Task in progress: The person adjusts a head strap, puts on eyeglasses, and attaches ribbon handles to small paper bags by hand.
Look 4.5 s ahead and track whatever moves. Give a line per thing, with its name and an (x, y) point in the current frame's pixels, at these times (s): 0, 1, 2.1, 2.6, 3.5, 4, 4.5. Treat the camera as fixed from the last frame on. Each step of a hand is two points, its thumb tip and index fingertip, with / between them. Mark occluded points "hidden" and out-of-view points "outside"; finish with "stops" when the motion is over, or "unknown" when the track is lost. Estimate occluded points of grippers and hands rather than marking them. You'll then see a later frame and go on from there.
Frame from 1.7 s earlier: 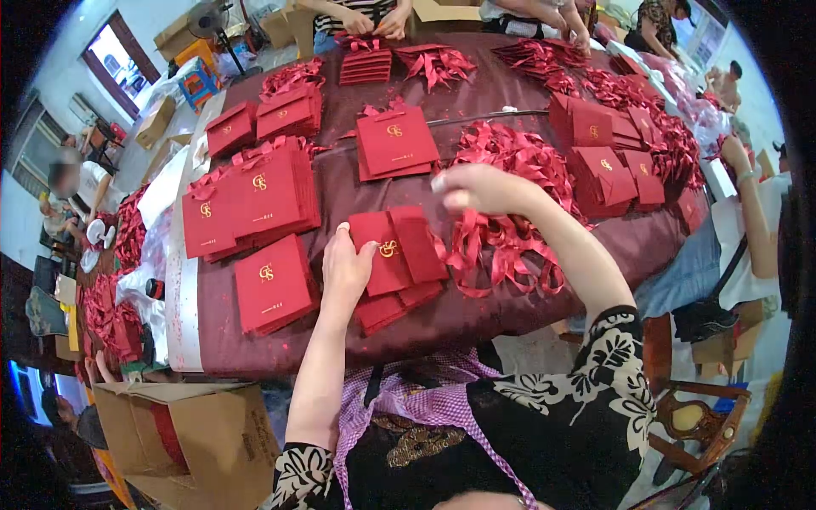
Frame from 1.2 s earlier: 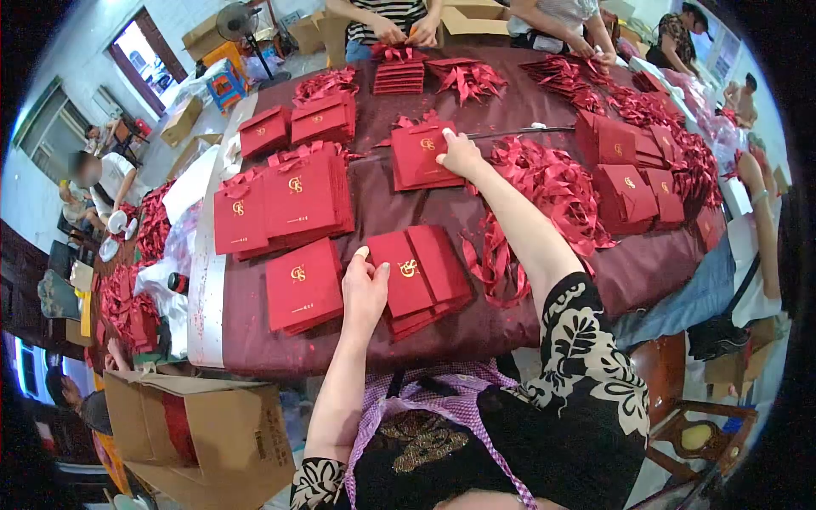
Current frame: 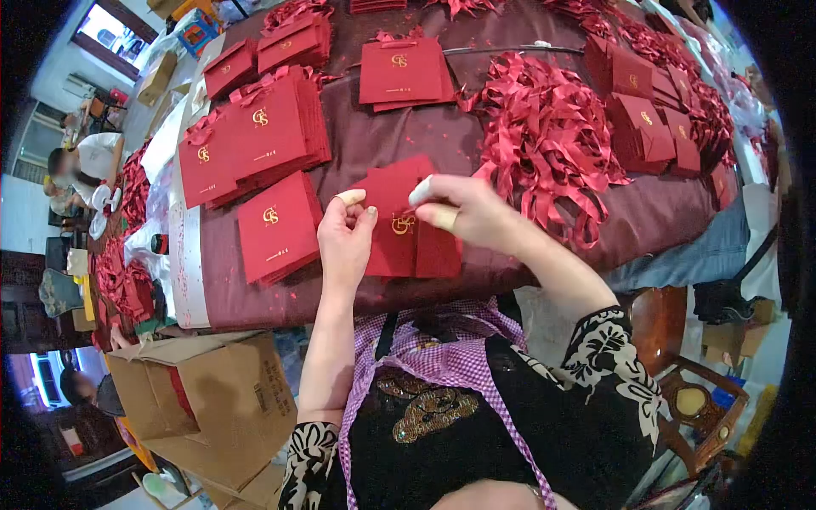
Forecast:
red paper bag with gold logo: (413, 237) (425, 241) (430, 274) (433, 269) (436, 262) (443, 260) (415, 243)
red satin ribbon: (482, 176) (478, 194) (486, 217) (492, 199) (396, 219) (422, 217) (418, 201)
left hand: (372, 209)/(363, 194) (387, 220)/(387, 203) (397, 241)/(401, 221) (402, 240)/(402, 235) (339, 221)/(336, 210) (397, 253)/(394, 240) (365, 250)/(362, 244)
right hand: (423, 210)/(419, 198) (416, 214)/(420, 209) (414, 231)/(423, 225) (425, 245)/(434, 231) (449, 210)/(442, 207) (434, 201)/(428, 198) (453, 206)/(437, 183)

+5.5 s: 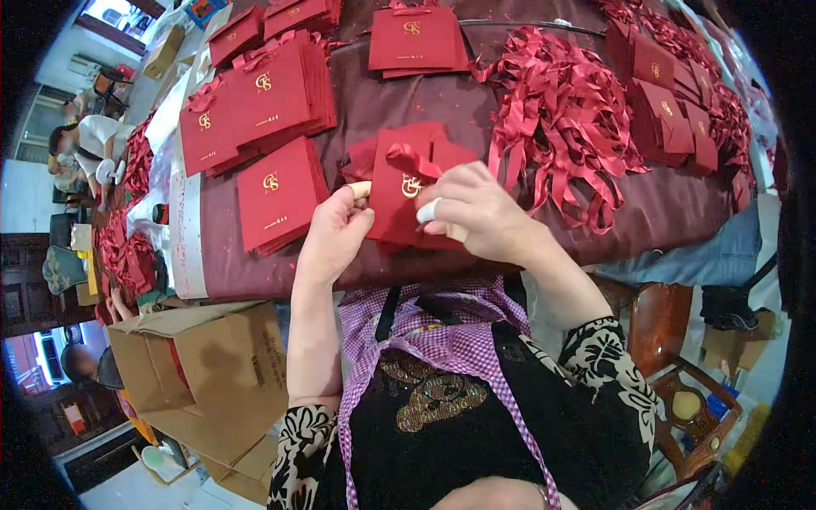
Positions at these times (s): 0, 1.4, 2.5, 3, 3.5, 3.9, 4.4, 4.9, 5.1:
red paper bag with gold logo: (416, 189) (425, 182) (437, 204) (438, 272) (429, 238) (446, 239) (449, 254) (448, 242) (453, 253)
red satin ribbon: (413, 159) (424, 155) (440, 168) (383, 225) (379, 194) (405, 198) (413, 188) (399, 147) (396, 146)
left hand: (373, 210)/(377, 188) (385, 220)/(390, 196) (398, 229)/(402, 222) (340, 199)/(349, 202) (398, 229)/(400, 207) (395, 220)/(404, 204) (415, 226)/(419, 204) (409, 214)/(397, 171) (419, 210)/(398, 181)
right hand: (432, 229)/(433, 215) (413, 218)/(421, 221) (431, 250)/(437, 223) (451, 260)/(456, 249) (434, 209)/(445, 190) (455, 138)/(463, 154) (412, 184)/(432, 179) (415, 152)/(414, 161) (410, 159)/(408, 164)

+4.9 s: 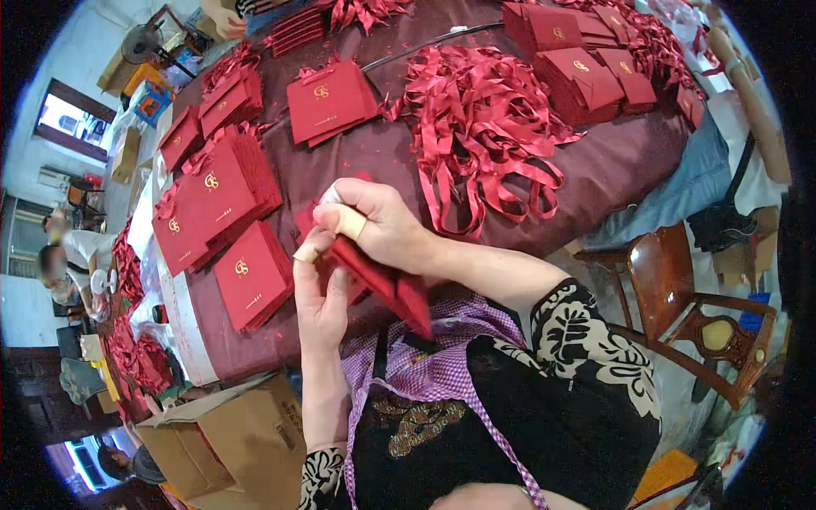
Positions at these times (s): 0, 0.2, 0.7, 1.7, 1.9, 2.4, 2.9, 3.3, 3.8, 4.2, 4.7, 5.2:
red paper bag with gold logo: (380, 280) (384, 289) (338, 260) (353, 267) (356, 266) (364, 262) (361, 269) (366, 272) (373, 279) (371, 272) (372, 272) (377, 280)
red satin ribbon: (310, 217) (304, 217) (268, 255) (283, 246) (285, 244) (293, 236) (298, 239) (300, 241) (307, 244) (298, 242) (301, 239) (317, 240)
red satin ribbon: hidden hidden (437, 208) (410, 173) (407, 177) (391, 176) (399, 195) (402, 193) (404, 195) (411, 199) stops
left hand: (342, 267)/(323, 234) (346, 262)/(324, 243) (298, 264)/(292, 268) (308, 255)/(307, 249) (310, 254)/(310, 247) (319, 253)/(316, 241) (323, 259)/(319, 246) (329, 262)/(323, 245) (333, 262)/(328, 245) (328, 258)/(321, 238) (331, 259)/(326, 241) (344, 258)/(344, 242)
right hand: (322, 217)/(327, 223) (316, 225)/(321, 228) (437, 236)/(440, 213) (426, 156)/(415, 140) (398, 189)/(390, 182) (378, 197)/(374, 184) (346, 250)/(350, 239) (346, 254)/(353, 244) (350, 254)/(357, 248) (352, 247)/(360, 240) (351, 252)/(361, 245) (356, 251)/(365, 246)

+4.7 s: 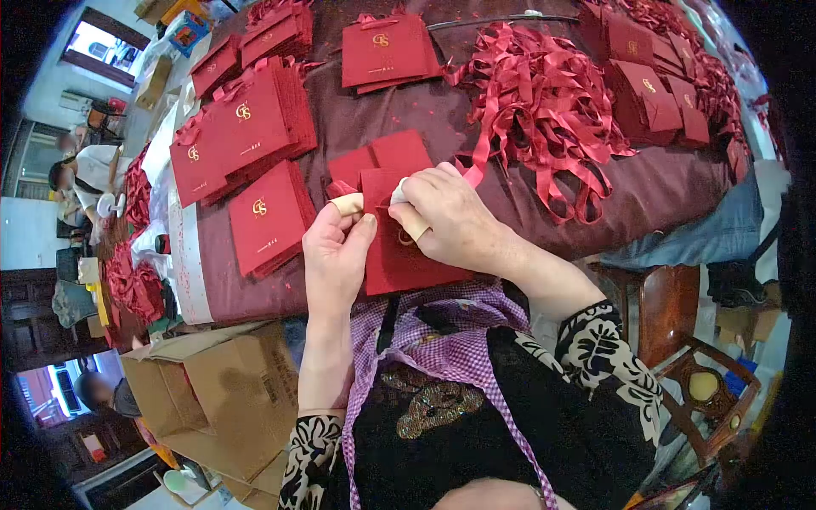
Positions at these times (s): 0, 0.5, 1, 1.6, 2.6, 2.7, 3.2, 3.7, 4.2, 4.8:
red paper bag with gold logo: (412, 240) (416, 250) (423, 244) (425, 260) (433, 251) (434, 252) (429, 231) (427, 207) stops
red satin ribbon: (340, 189) (357, 193) (365, 191) (357, 269) (372, 205) (371, 206) (356, 188) (357, 185) stops
red satin ribbon: (474, 172) (473, 170) (464, 160) (377, 209) (435, 203) (435, 200) (456, 172) (412, 182) stops
left hand: (370, 216)/(368, 196) (384, 219)/(388, 201) (385, 219)/(386, 212) (315, 199)/(329, 202) (388, 247)/(377, 243) (387, 248)/(377, 243) (378, 214)/(371, 213) (385, 231)/(385, 203) stops
right hand: (395, 214)/(408, 208) (400, 214)/(411, 210) (414, 228)/(422, 214) (433, 207)/(427, 206) (458, 150)/(485, 149) (461, 150)/(481, 145) (520, 141)/(497, 112) (422, 232)/(422, 222) stops

